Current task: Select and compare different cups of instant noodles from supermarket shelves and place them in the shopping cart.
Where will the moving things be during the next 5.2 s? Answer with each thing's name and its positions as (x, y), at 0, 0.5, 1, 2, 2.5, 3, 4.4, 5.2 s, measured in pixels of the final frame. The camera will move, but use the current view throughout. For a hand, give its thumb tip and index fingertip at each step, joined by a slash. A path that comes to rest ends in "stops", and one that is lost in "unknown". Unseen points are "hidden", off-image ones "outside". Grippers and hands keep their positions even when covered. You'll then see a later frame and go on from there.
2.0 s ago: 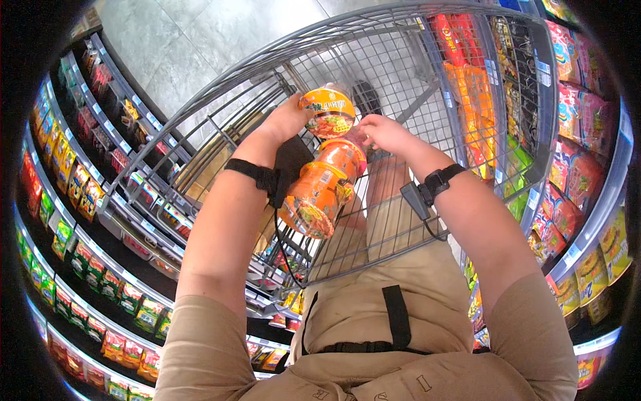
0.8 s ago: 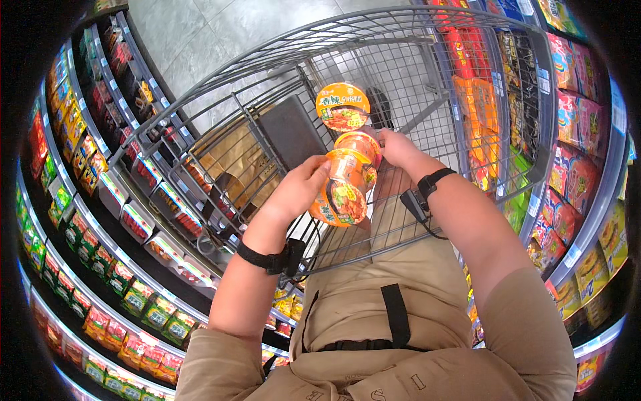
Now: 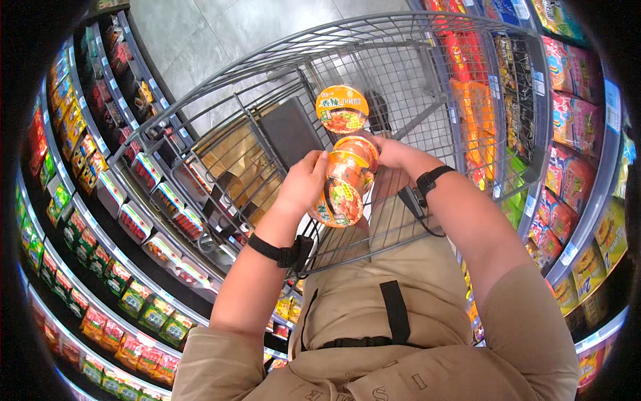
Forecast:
orange instant noodle cup stack: hidden hidden (566, 372) (566, 372) (566, 372) (566, 372) (539, 387) outside
left hand: (324, 152)/(324, 157) (305, 171)/(304, 165) (250, 250)/(247, 225) (481, 342)/(497, 328) (537, 359)/(549, 352) (548, 371)/(561, 371) (526, 388)/(554, 371) outside/(508, 392)
right hand: (372, 161)/(366, 137) (407, 156)/(408, 126) (465, 266)/(474, 236) (473, 336)/(478, 327) (490, 348)/(495, 343) (506, 367)/(515, 363) (520, 388)/(533, 382) (481, 392)/(505, 385)

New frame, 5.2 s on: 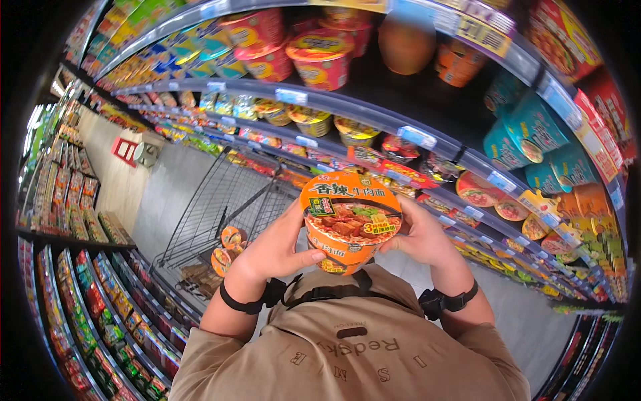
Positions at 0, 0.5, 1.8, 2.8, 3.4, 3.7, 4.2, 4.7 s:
orange instant noodle cup stack: (350, 217) (208, 261) (165, 238) (225, 242) stops
left hand: (327, 255)/(325, 191) (204, 296)/(195, 246) (167, 258)/(160, 241) (222, 252)/(221, 251) stops
right hand: (376, 246)/(372, 200) (241, 281)/(235, 245) (178, 232)/(178, 227) (225, 238)/(227, 233) stops

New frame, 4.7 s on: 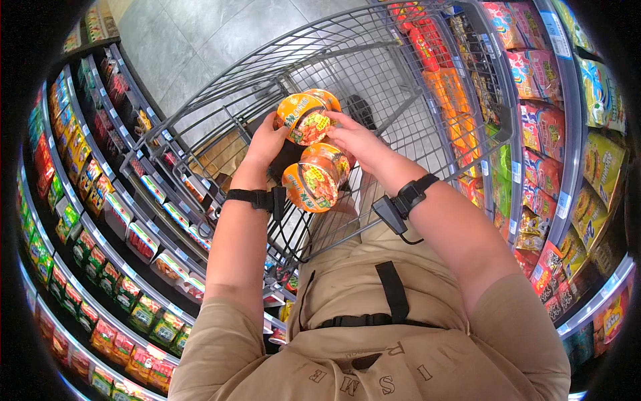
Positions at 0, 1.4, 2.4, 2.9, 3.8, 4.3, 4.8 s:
left hand: (285, 125)/(276, 111) (226, 247)/(220, 225) (377, 257)/(395, 240) (502, 276)/(522, 262) unknown
right hand: (328, 129)/(322, 113) (441, 245)/(433, 227) (476, 308)/(477, 298) (498, 305)/(501, 297) (559, 342)/(567, 333) (585, 333)/(600, 322) (579, 340)/(594, 332)

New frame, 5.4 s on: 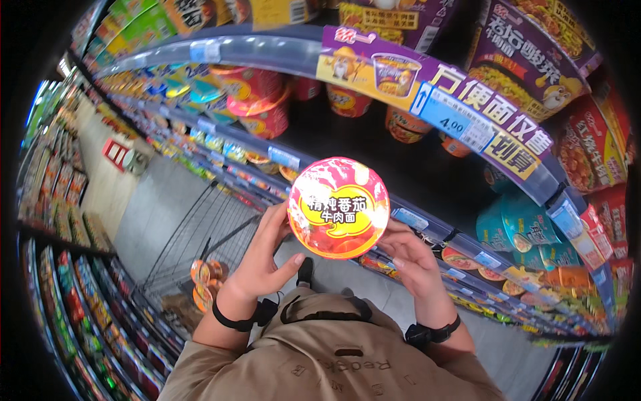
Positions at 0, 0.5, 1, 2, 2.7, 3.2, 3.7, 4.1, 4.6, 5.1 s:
orange instant noodle cup stack: (203, 297) (203, 297) (203, 297) (203, 297) (203, 297) (203, 297) (206, 301) (194, 308) (167, 329) (165, 329)
pink tomato instant noodle cup stack: (339, 208) (278, 277) (168, 317) (137, 304) (181, 273) (189, 277) stops
left hand: (301, 254)/(291, 197) (259, 316)/(239, 272) (177, 343)/(158, 315) (152, 324)/(138, 306) (182, 281)/(184, 279) (189, 285)/(192, 283) (211, 306)/(212, 304) (195, 309)/(193, 302) (164, 326)/(157, 304) (179, 341)/(153, 289)
right hand: (392, 261)/(381, 238) (349, 302)/(331, 283) (223, 329)/(208, 294) (159, 302)/(159, 283) (193, 269)/(196, 266) (199, 273)/(204, 270) (216, 296)/(222, 293) (215, 298)/(219, 295) (195, 304)/(199, 298) (211, 303)/(205, 299)

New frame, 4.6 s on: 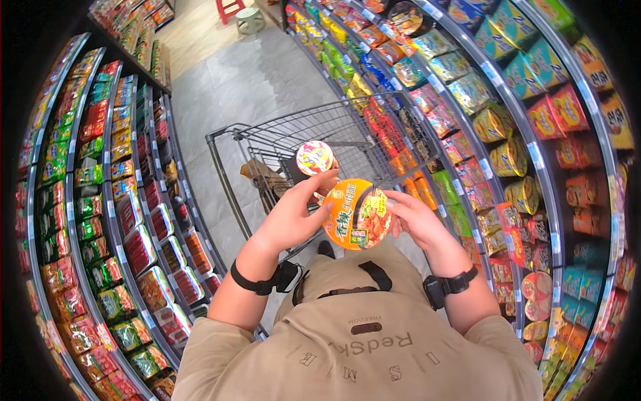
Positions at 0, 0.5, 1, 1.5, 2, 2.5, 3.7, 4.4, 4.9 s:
orange instant noodle cup stack: (357, 215) (449, 224) (533, 260) (585, 268) (590, 253) (582, 251) (582, 245) stops
left hand: (327, 204)/(336, 169) (421, 245)/(425, 158) (510, 250)/(515, 217) (557, 261)/(570, 232) (571, 246)/(581, 230) (561, 235)/(571, 228) (506, 203)/(520, 172) (257, 184)/(246, 156) (258, 195)/(248, 173)
right hand: (387, 200)/(377, 194) (462, 217)/(446, 208) (517, 275)/(512, 255) (563, 301)/(570, 278) (569, 279)/(578, 270) (566, 276)/(575, 266) (530, 279)/(531, 264) (437, 214)/(439, 215) (388, 186)/(395, 185)

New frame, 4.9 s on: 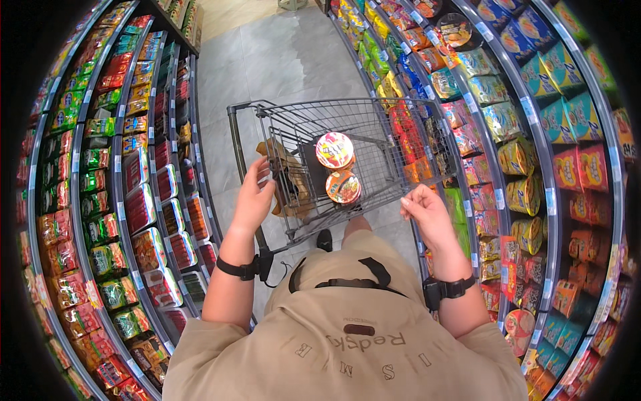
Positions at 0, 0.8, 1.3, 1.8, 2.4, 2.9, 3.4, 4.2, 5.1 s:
pink tomato instant noodle cup stack: (335, 150) (331, 154) (337, 158) (357, 181) (430, 240) (494, 279) (527, 291) (577, 243) (570, 216)
left hand: (270, 179)/(264, 155) (319, 163)/(314, 159) (320, 165)/(319, 154) (324, 194)/(327, 159) (412, 259)/(422, 180) (488, 291)/(510, 237) (515, 299)/(546, 258) (558, 248)/(581, 218) (557, 217)/(571, 191)
right hand: (404, 199)/(410, 200) (351, 153)/(347, 152) (358, 159)/(354, 161) (382, 181)/(386, 181) (461, 253)/(451, 251) (492, 297)/(489, 284) (522, 310)/(520, 293) (561, 276)/(571, 257) (560, 243)/(571, 231)

